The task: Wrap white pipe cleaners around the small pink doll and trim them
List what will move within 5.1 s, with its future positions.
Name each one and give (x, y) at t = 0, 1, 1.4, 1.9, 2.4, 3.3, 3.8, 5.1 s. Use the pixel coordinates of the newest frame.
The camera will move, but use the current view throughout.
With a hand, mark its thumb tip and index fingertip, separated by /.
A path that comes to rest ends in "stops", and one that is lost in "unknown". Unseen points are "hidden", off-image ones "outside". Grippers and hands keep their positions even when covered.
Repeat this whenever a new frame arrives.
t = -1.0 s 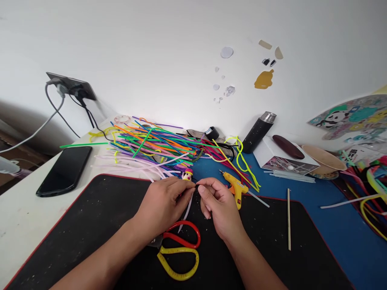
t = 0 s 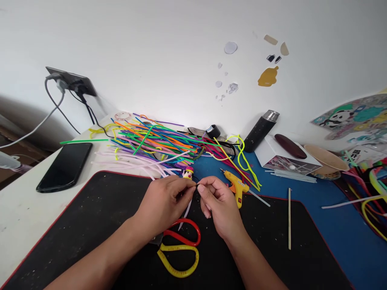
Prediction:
short black pipe cleaner piece: (197, 185) (193, 180) (187, 175) (190, 178) (190, 179) (192, 185) stops
left hand: (192, 187)/(196, 188) (185, 179)/(189, 181) (184, 176)/(187, 177) (186, 179)/(189, 178) (186, 180)/(189, 182) (193, 184)/(188, 190) stops
right hand: (199, 183)/(199, 188) (200, 181)/(199, 186) (187, 203)/(183, 204) (186, 205)/(182, 203) (185, 206)/(183, 206) (196, 187)/(195, 189) (195, 187)/(197, 192) (197, 186)/(196, 189)

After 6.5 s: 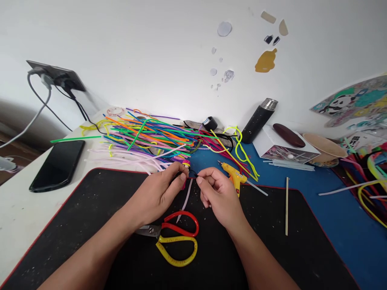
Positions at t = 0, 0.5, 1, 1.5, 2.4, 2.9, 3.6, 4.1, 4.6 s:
short black pipe cleaner piece: (192, 173) (191, 177) (186, 186) (184, 187) (188, 179) (188, 182) (187, 182) (182, 172) (184, 176)
left hand: (186, 174)/(187, 179) (182, 185)/(187, 177) (182, 189)/(187, 178) (180, 186)/(185, 177) (190, 175)/(182, 186) (189, 179)/(183, 187) (190, 178)/(184, 186) (184, 170)/(181, 175) (184, 177)/(184, 177)
right hand: (196, 177)/(198, 180) (195, 180)/(195, 182) (191, 186)/(189, 187) (189, 187)/(188, 189) (195, 183)/(193, 186) (192, 185)/(190, 188) (192, 186)/(190, 190) (188, 191)/(186, 192) (185, 200)/(182, 200)

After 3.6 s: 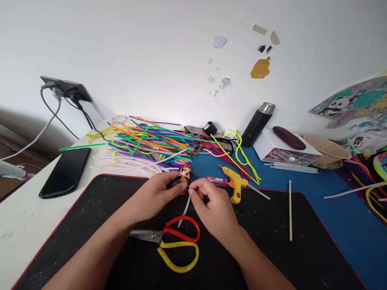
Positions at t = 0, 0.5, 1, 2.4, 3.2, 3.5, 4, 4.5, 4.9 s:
short black pipe cleaner piece: (187, 186) (183, 176) (184, 181) (189, 186) (189, 184) stops
left hand: (190, 183)/(184, 191) (184, 175)/(181, 179) (184, 181)/(185, 182) (188, 189)/(188, 197) (188, 185)/(183, 193) (187, 185)/(184, 193) (187, 184)/(185, 191) (189, 187)/(187, 192) (188, 183)/(183, 190)
right hand: (192, 190)/(190, 194) (189, 195)/(186, 196) (186, 204)/(183, 204) (192, 185)/(192, 189) (191, 185)/(192, 189) (191, 185)/(193, 189) (192, 184)/(194, 189) (194, 182)/(196, 188) (194, 183)/(192, 185)

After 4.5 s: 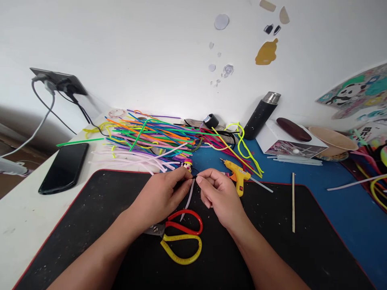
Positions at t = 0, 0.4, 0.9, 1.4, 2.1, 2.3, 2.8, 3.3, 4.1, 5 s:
short black pipe cleaner piece: (193, 176) (190, 176) (190, 179) (189, 182) (191, 180) (190, 180) (190, 181) (188, 182) stops
right hand: (196, 176)/(197, 182) (196, 177)/(194, 179) (195, 181)/(191, 181) (194, 183)/(192, 185) (194, 182)/(193, 185) (194, 183)/(191, 183) (194, 184)/(192, 186) (192, 184)/(190, 185) (193, 188)/(190, 191) (194, 186)/(191, 189)

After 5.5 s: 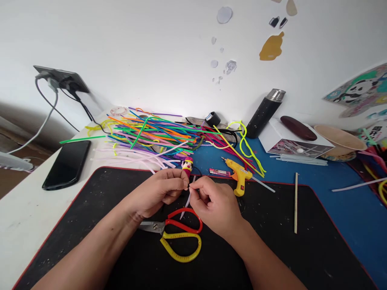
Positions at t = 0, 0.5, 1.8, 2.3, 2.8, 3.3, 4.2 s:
short black pipe cleaner piece: (189, 184) (193, 181) (194, 176) (191, 178) (181, 187) stops
left hand: (192, 187)/(184, 187) (196, 180)/(189, 185) (188, 177)/(191, 179) (183, 181)/(185, 185) (175, 188)/(175, 192) (181, 190)/(181, 194) (179, 189)/(177, 195)
right hand: (194, 188)/(193, 194) (198, 185)/(197, 189) (200, 181)/(201, 186) (197, 183)/(195, 186) (198, 181)/(195, 184) (196, 182)/(194, 186) (194, 183)/(193, 186)

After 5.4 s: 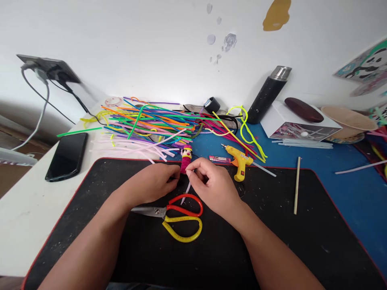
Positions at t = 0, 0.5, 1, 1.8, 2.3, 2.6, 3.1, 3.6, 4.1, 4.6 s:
scissors with red and yellow handles: (170, 213) (170, 213) (170, 213) (170, 213) (169, 214) (170, 214) (172, 213) (174, 217) (176, 221) (189, 169)
short black pipe cleaner piece: (181, 176) (181, 177) (181, 177) (182, 177) (172, 154) (173, 154) (172, 152) (171, 151) (151, 134) (147, 130)
left hand: (177, 180)/(176, 184) (177, 179)/(175, 184) (177, 180)/(176, 185) (177, 181)/(179, 185) (169, 156)/(168, 160) (170, 156)/(170, 160) (170, 156)/(168, 159) (169, 154)/(167, 159) (152, 136)/(149, 140) (146, 131)/(142, 137)
right hand: (191, 172)/(188, 174) (190, 173)/(188, 175) (189, 174)/(187, 176) (188, 175)/(186, 177) (171, 204)/(175, 200) (172, 227)/(173, 215) (181, 223)/(173, 211) (175, 243)/(168, 217) (168, 246)/(168, 234) (200, 164)/(174, 166)

